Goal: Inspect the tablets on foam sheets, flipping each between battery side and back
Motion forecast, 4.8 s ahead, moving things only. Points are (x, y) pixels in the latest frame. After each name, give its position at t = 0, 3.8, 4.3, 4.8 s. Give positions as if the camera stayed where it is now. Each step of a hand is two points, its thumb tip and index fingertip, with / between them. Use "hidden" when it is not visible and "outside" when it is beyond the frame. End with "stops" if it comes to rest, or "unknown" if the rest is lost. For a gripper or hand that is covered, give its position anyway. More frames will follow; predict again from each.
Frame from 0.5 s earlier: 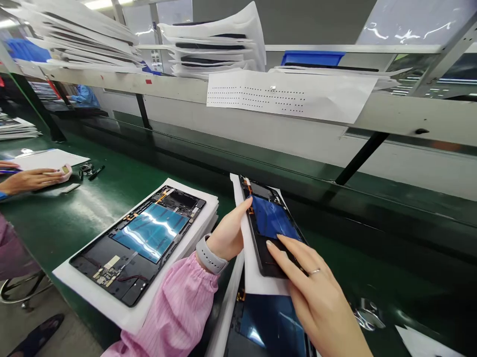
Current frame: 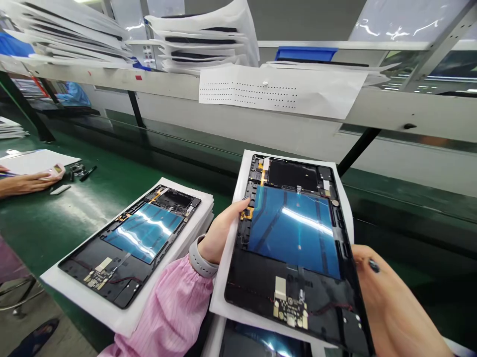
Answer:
black tablet with exposed blue battery: (292, 243) (354, 297) (334, 293) (317, 290)
white foam sheet: (231, 248) (251, 280) (249, 280) (243, 271)
left hand: (250, 199)/(272, 200) (271, 256)/(258, 260) (271, 247)/(261, 252) (263, 223)/(271, 226)

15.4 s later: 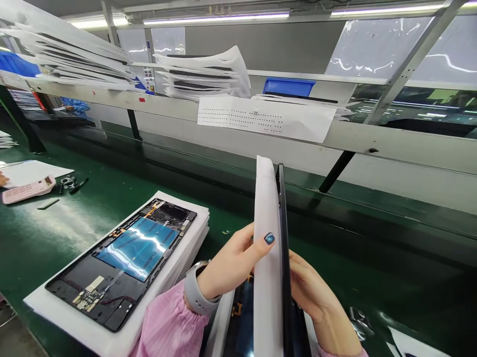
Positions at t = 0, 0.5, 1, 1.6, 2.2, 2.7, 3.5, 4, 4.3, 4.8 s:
black tablet with exposed blue battery: (284, 263) (280, 260) (298, 225) (339, 276) (277, 288) (293, 320) (285, 317) (295, 320) (295, 317) (269, 246)
white foam sheet: (265, 263) (264, 265) (254, 209) (331, 258) (364, 312) (361, 269) (330, 242) (350, 262) (347, 258) (254, 315)
left hand: (278, 233)/(283, 245) (282, 241)/(285, 244) (279, 246)/(283, 246) (290, 268)/(307, 266) (260, 247)/(268, 235) (258, 285)/(277, 260) (264, 277)/(274, 257) (257, 282)/(276, 261) (260, 278)/(275, 254) (239, 211)/(251, 212)
right hand: (278, 253)/(268, 247) (282, 251)/(272, 244) (316, 247)/(311, 233) (334, 255)/(326, 247) (365, 303)/(340, 263) unknown

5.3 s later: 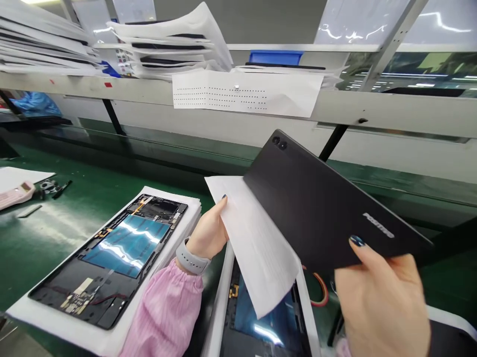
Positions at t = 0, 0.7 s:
black tablet with exposed blue battery: (324, 213) (268, 240)
white foam sheet: (257, 243) (218, 253)
left hand: (230, 196)/(247, 195) (223, 198)/(237, 201)
right hand: (337, 239)/(344, 212) (301, 232)/(290, 224)

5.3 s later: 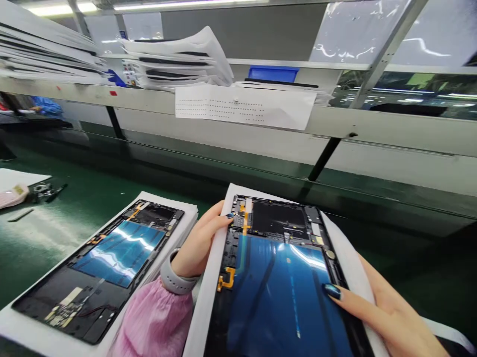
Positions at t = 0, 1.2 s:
black tablet with exposed blue battery: (279, 297) (277, 323)
white foam sheet: (209, 288) (222, 305)
left hand: (235, 216)/(242, 199) (247, 242)/(246, 217)
right hand: (328, 272)/(331, 242) (307, 263)/(309, 229)

